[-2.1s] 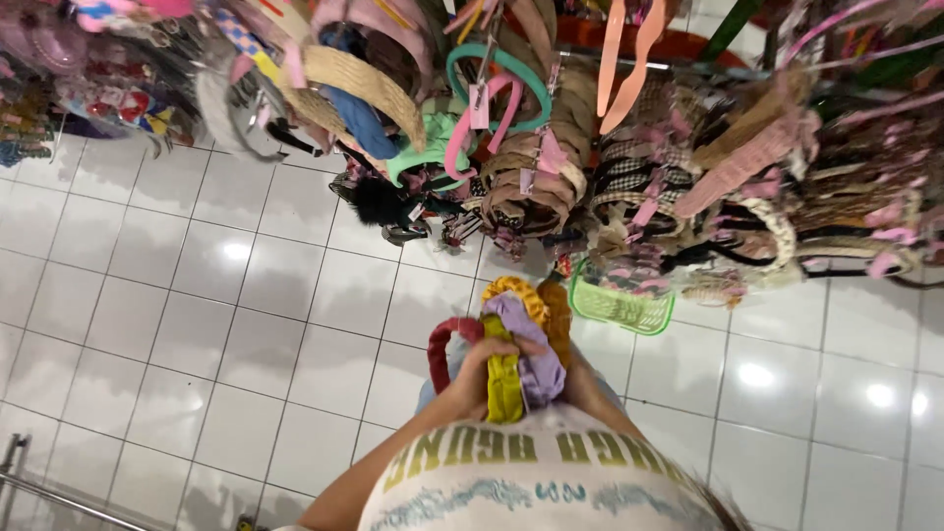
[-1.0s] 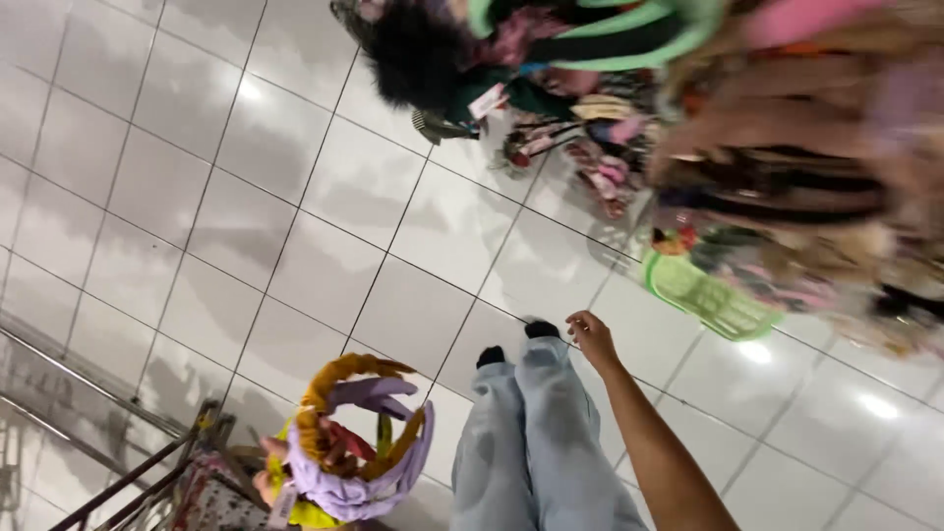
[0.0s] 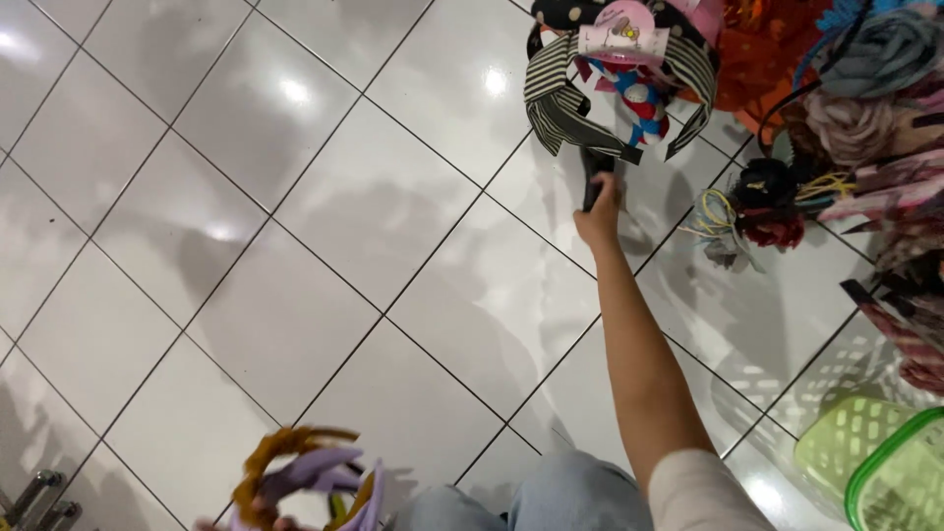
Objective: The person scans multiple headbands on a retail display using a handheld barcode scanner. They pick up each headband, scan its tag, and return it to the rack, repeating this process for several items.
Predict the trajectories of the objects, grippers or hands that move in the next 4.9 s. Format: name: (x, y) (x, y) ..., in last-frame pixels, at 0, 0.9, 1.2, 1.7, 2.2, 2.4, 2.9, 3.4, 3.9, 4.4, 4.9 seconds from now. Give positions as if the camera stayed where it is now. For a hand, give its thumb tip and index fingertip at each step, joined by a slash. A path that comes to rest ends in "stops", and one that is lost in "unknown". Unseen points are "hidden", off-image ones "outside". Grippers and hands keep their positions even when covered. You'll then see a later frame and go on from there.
black handheld barcode scanner: (596, 177) (564, 309) (598, 294) (663, 297) (603, 310) (591, 322) (646, 263) (621, 195) (594, 185) (595, 194) (613, 154)
mustard brown fabric headband: (271, 454) (513, 330) (543, 314) (602, 376) (577, 386) (569, 365) (586, 320) (565, 276) (555, 253) (555, 256) (559, 222)
golden yellow ruched headband: hidden (476, 324) (491, 302) (439, 308) (490, 306) (482, 309) hidden hidden hidden hidden (410, 378)
lavender fabric headband: (322, 472) (523, 386) (515, 372) (449, 343) (470, 326) (457, 327) (481, 303) (498, 324) (513, 343) (491, 380) (424, 421)
bunch of red, lime and lavender headbands: (322, 504) (459, 399) (452, 374) (412, 379) (444, 373) (429, 371) (448, 338) (450, 317) (460, 317) (439, 367) (373, 432)
left hand: (376, 340)/(405, 283) (468, 439)/(479, 335) (472, 412)/(514, 346) (473, 384)/(475, 350) (542, 379)/(537, 359) (514, 377)/(511, 365) (530, 353)/(518, 346) (526, 313)/(516, 303) (503, 285)/(508, 279) (472, 345)/(488, 340) (392, 401)/(412, 384)
right hand: (577, 211)/(593, 178) (535, 359)/(539, 325) (553, 337)/(575, 326) (646, 368)/(626, 341) (598, 384)/(575, 357) (581, 367)/(578, 341) (625, 301)/(629, 275) (593, 242)/(606, 231) (584, 220)/(595, 205) (580, 228)/(591, 212) (588, 188)/(601, 183)

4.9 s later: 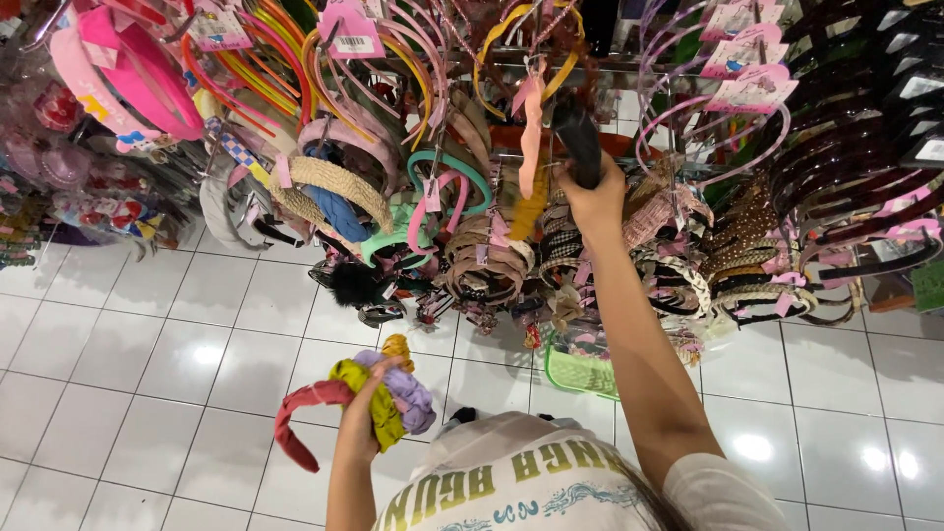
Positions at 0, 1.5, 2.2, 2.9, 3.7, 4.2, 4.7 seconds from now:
black handheld barcode scanner: (578, 140) (467, 335) (353, 415) (344, 429) (392, 383) (479, 332) (556, 320)
mustard brown fabric headband: (531, 199) (555, 141) (571, 137) (563, 113) (555, 140) stops
golden yellow ruched headband: (397, 351) (464, 304) (369, 344) (352, 363) (401, 318) (456, 270) (517, 298)
lavender fabric headband: (410, 392) hidden (394, 384) (380, 392) (425, 355) (440, 293) (493, 323)
bunch of red, lime and lavender headbands: (361, 401) (440, 372) (344, 425) (337, 442) (375, 397) (411, 326) (449, 334)
left hand: (380, 371)/(399, 359) (469, 362)/(476, 346) (351, 413)/(365, 397) (338, 425)/(355, 406) (394, 381)/(405, 364) (490, 366)/(488, 347) (498, 357)/(505, 365)
right hand: (556, 170)/(568, 165) (482, 354)/(487, 311) (582, 129)/(592, 112) (546, 112)/(555, 95) (546, 234)/(555, 223) (494, 351)/(483, 303) (522, 328)/(534, 302)

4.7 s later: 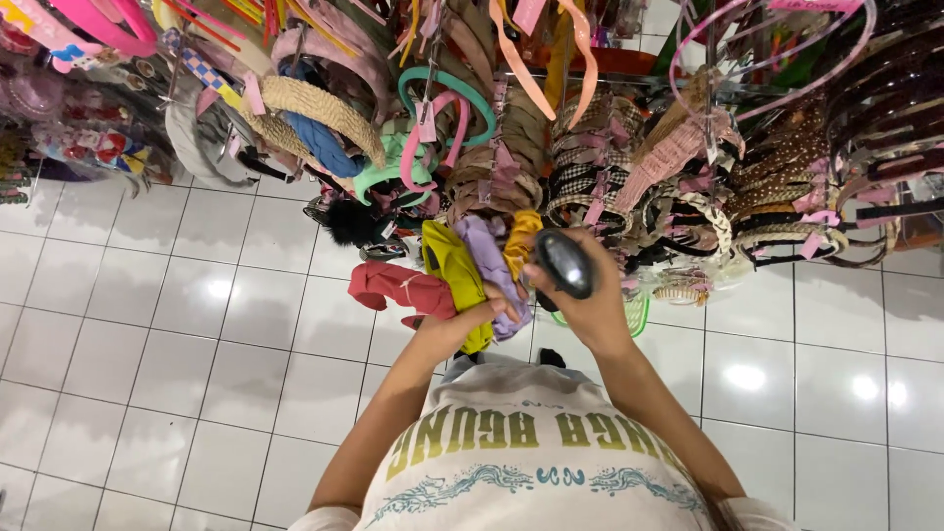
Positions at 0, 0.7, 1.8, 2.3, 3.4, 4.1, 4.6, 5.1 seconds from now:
black handheld barcode scanner: (563, 264) (602, 263) (649, 233) (606, 214) (616, 121) (615, 63) (593, 140) (602, 83)
golden yellow ruched headband: (521, 240) (540, 255) (510, 249) (511, 266) (535, 157) (570, 103) (572, 82) (544, 110)
lavender fabric headband: (494, 268) (495, 291) (392, 284) (402, 242) (478, 167) (412, 320) (369, 338) (367, 348)
bunch of red, lime and lavender headbands: (445, 280) (449, 297) (326, 315) (385, 282) (438, 200) (374, 339) (333, 361) (331, 370)
left hand: (499, 304)/(506, 313) (480, 298)/(504, 284) (310, 335)/(326, 326) (471, 289)/(462, 250) (506, 184)/(503, 178) (415, 328)/(424, 313) (356, 338)/(363, 326) (351, 346)/(361, 335)
right hand: (525, 273)/(540, 245) (556, 266)/(574, 253) (597, 233)/(620, 220) (563, 234)/(578, 215) (572, 130)/(589, 114) (590, 65)/(603, 52) (566, 141)/(590, 123) (563, 101)/(582, 74)

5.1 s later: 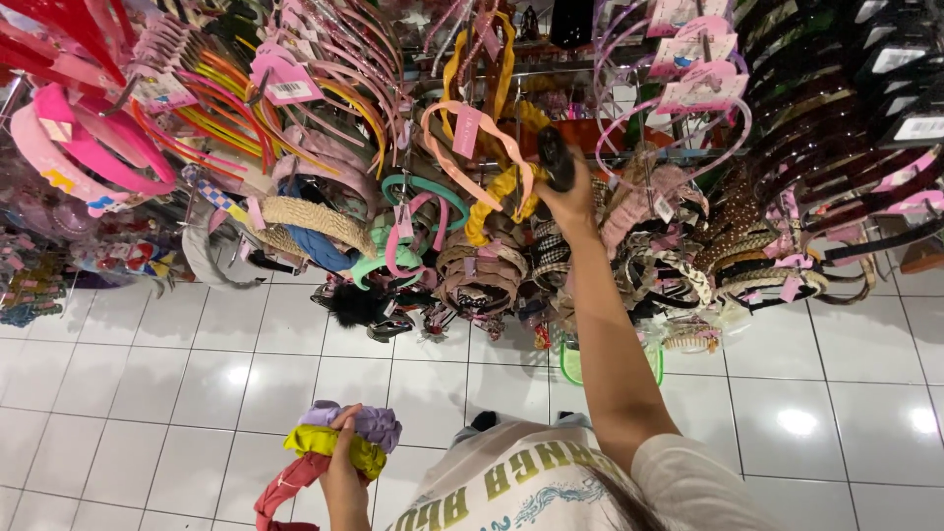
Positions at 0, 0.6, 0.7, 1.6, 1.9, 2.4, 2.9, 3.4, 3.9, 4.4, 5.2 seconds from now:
black handheld barcode scanner: (555, 159) (560, 182) (563, 171) (575, 164) (576, 155) (570, 192) (488, 363) (591, 318) (586, 304) (680, 295) (636, 302)
golden yellow ruched headband: (501, 192) (492, 188) (494, 179) (520, 147) (517, 167) (508, 160) stops
lavender fabric headband: (364, 422) (370, 421) (370, 420) (370, 428) (369, 428) (372, 417) (442, 320) (511, 289) (505, 279) (581, 251) (534, 322)
bunch of red, lime and lavender headbands: (330, 447) (336, 447) (337, 446) (335, 456) (333, 455) (336, 445) (412, 358) (427, 343) (475, 347) (409, 387) (438, 305)
left hand: (349, 421)/(358, 409) (350, 420)/(358, 410) (351, 421)/(359, 410) (350, 427)/(359, 416) (348, 427)/(358, 415) (352, 419)/(361, 408) (430, 352)/(438, 337) (457, 341)/(467, 334) (528, 355)/(528, 338) (424, 410)/(408, 393) (494, 325)/(503, 288)
right hand: (523, 178)/(536, 154) (530, 202)/(555, 173) (529, 187)/(552, 167) (559, 172)/(583, 154) (552, 167)/(573, 154) (549, 199)/(575, 177) (482, 372)/(486, 334) (553, 329)/(569, 298) (541, 327)/(555, 299) (630, 297)/(648, 275) (601, 329)/(568, 311)

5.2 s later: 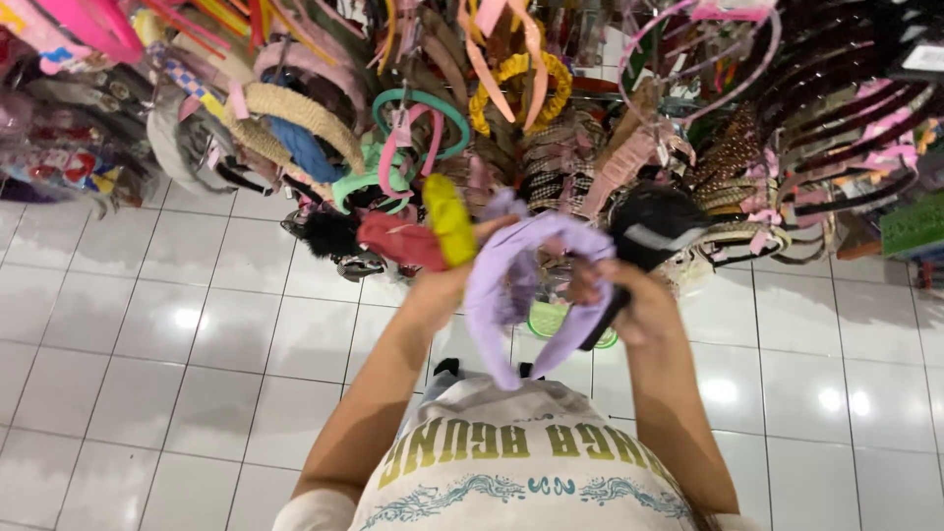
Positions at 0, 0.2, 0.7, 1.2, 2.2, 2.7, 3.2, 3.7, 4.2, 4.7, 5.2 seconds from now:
black handheld barcode scanner: (646, 243) (604, 260) (654, 303) (699, 321) (582, 302) (601, 289) (633, 284) (649, 289) (649, 284) (589, 322) (569, 327)
lavender fabric headband: (540, 258) (503, 278) (551, 286) (554, 245) (625, 327) (518, 241) (523, 235) (554, 230) (515, 228) (492, 225) (483, 227)
bunch of red, lime and lavender headbands: (443, 233) (446, 236) (393, 260) (407, 282) (482, 253) (454, 285) (459, 289) (470, 270) (447, 274) (443, 285) (432, 291)
left hand: (499, 258)/(510, 223) (533, 268)/(541, 254) (485, 258)/(509, 252) (539, 264)/(521, 287) (540, 300)/(541, 285) (522, 270)/(535, 275) (546, 280)/(555, 281) (557, 293)/(553, 291) (534, 268)/(536, 268) (496, 270)/(496, 256) (499, 264)/(518, 257)
right hand: (608, 267)/(575, 250) (573, 282)/(554, 273) (600, 312)/(616, 288) (645, 281)/(673, 276) (586, 312)/(552, 288) (578, 300)/(595, 265) (587, 283)/(606, 266) (612, 292)/(621, 266) (708, 289)/(635, 267) (606, 325)/(582, 278) (583, 331)/(566, 283)

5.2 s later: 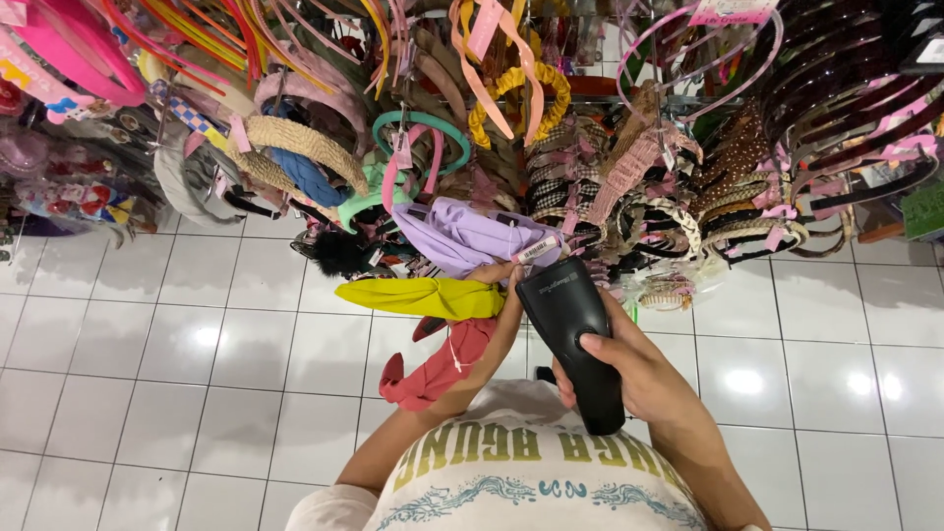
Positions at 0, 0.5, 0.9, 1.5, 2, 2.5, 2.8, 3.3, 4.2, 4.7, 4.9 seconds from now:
black handheld barcode scanner: (572, 332) (645, 287) (585, 271) (588, 159) (577, 137) (582, 109) (586, 79) (531, 257) (347, 385) (325, 380) (329, 376)
lavender fabric headband: (479, 236) (502, 237) (534, 334) (519, 183) (496, 175) (498, 133) (499, 109) (522, 124) stops
bunch of red, lime and lavender headbands: (432, 302) (435, 280) (470, 270) (357, 326) (314, 373) (313, 380) (311, 386) (371, 347) (313, 424) (292, 423) (292, 420)
left hand: (499, 272)/(517, 264) (515, 290)/(516, 289) (533, 307)/(531, 303) (412, 320)/(415, 318) (352, 349)/(355, 347) (347, 353)/(350, 353) (348, 358)/(351, 359) (435, 345)/(433, 319) (393, 408)/(383, 386) (370, 400)/(361, 383) (374, 396)/(365, 379)
right hand: (586, 337)/(567, 287) (607, 320)/(615, 275) (562, 318)/(569, 269) (544, 179)/(571, 154) (535, 152)/(565, 129) (539, 106)/(580, 95) (548, 82)/(594, 74) (528, 247)/(529, 237) (527, 51)/(541, 33) (528, 74)/(550, 50) (555, 73)/(553, 50)

